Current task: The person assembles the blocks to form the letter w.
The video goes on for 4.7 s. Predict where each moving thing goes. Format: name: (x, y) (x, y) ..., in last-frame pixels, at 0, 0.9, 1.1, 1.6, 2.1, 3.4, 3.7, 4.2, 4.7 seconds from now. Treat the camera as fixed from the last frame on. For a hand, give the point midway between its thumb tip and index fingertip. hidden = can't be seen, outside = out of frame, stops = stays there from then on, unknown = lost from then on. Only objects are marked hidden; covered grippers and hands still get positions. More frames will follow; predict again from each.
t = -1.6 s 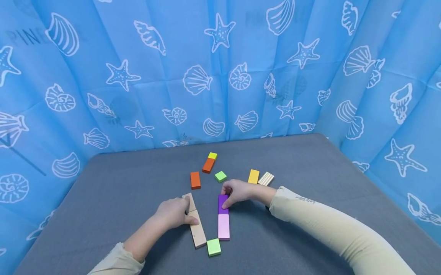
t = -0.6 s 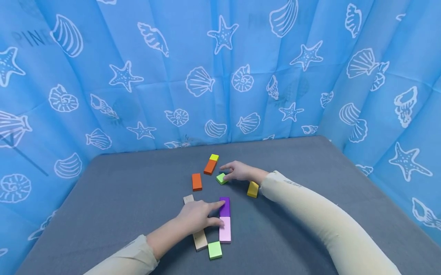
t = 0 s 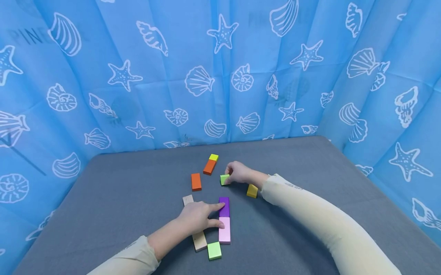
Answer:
green square block: (225, 180) (232, 192) stops
orange rectangular block: (209, 167) (209, 167) (209, 167) (209, 167) (209, 167) (209, 167) (210, 168) (218, 166) (233, 170)
right hand: (230, 180) (236, 192) (236, 192) (236, 191) (238, 183) (214, 165) (215, 168) (225, 169) (236, 165)

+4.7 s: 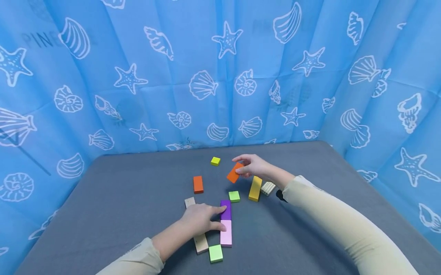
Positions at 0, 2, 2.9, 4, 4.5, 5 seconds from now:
orange rectangular block: (235, 173) (248, 209) stops
orange rectangular block: (198, 184) (198, 184) (198, 184) (205, 180) (225, 177) (247, 195)
right hand: (239, 168) (250, 206) (233, 177) (209, 179) (226, 174) (250, 190)

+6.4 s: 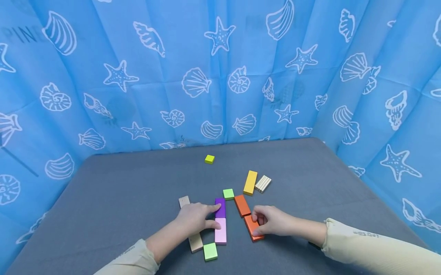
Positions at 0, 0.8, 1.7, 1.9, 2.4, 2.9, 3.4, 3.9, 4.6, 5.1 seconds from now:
small yellow square block: (209, 159) (209, 159) (209, 159) (209, 159) (209, 159) (209, 159) (209, 159) (216, 155) (242, 168) (264, 204)
left hand: (226, 217) (226, 217) (226, 217) (226, 217) (226, 217) (226, 217) (226, 218) (226, 218) (225, 218) (243, 211)
right hand: (258, 228) (254, 225) (254, 224) (255, 224) (253, 196) (230, 156) (213, 157) (220, 158) (245, 170) (267, 204)

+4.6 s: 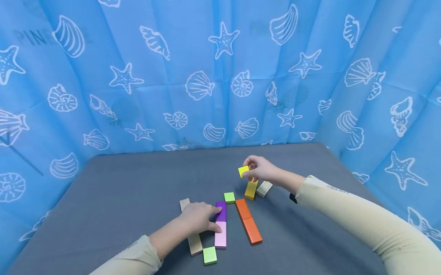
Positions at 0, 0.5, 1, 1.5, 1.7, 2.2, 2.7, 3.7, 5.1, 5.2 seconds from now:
small yellow square block: (244, 171) (265, 208) (270, 238) (271, 247) stops
striped wooden block: (265, 189) (265, 189) (265, 189) (265, 189) (265, 189) (265, 189) (265, 189) (266, 186) (278, 219) (278, 221)
left hand: (226, 222) (244, 215) (250, 218) (249, 221) stops
right hand: (247, 173) (268, 208) (273, 238) (274, 245) (273, 245) (273, 245) (267, 205) (269, 187) (277, 215) (277, 217)

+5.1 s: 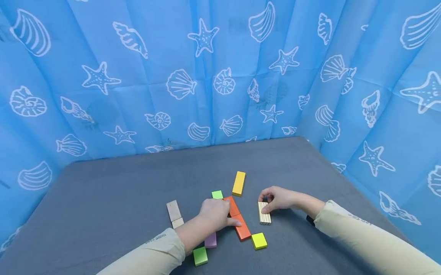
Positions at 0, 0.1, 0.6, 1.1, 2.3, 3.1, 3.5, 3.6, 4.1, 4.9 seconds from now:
long yellow block: (238, 183) (238, 183) (238, 183) (238, 183) (239, 183) (255, 184) (258, 189) (258, 188) (253, 189) (253, 190)
right hand: (264, 209) (264, 211) (264, 215) (265, 216) (245, 180) (258, 177) (261, 182) (261, 181) (256, 181) (268, 216)

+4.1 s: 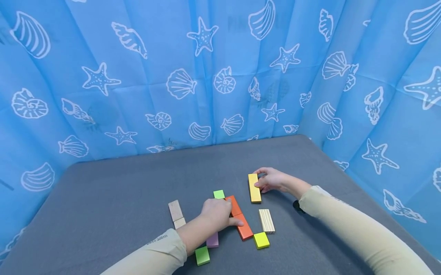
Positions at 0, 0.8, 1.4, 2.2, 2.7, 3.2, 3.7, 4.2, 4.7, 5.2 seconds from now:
striped wooden block: (267, 221) (267, 220) (270, 223) (272, 192) (272, 184) stops
long yellow block: (254, 188) (254, 190) (254, 190) (254, 190) (254, 190) (254, 189) (261, 194) (270, 202) (268, 213) (268, 216)
right hand: (258, 180) (270, 216) (270, 217) (275, 194) (266, 181) (257, 186) (263, 187) (271, 193) (269, 204) (269, 207)

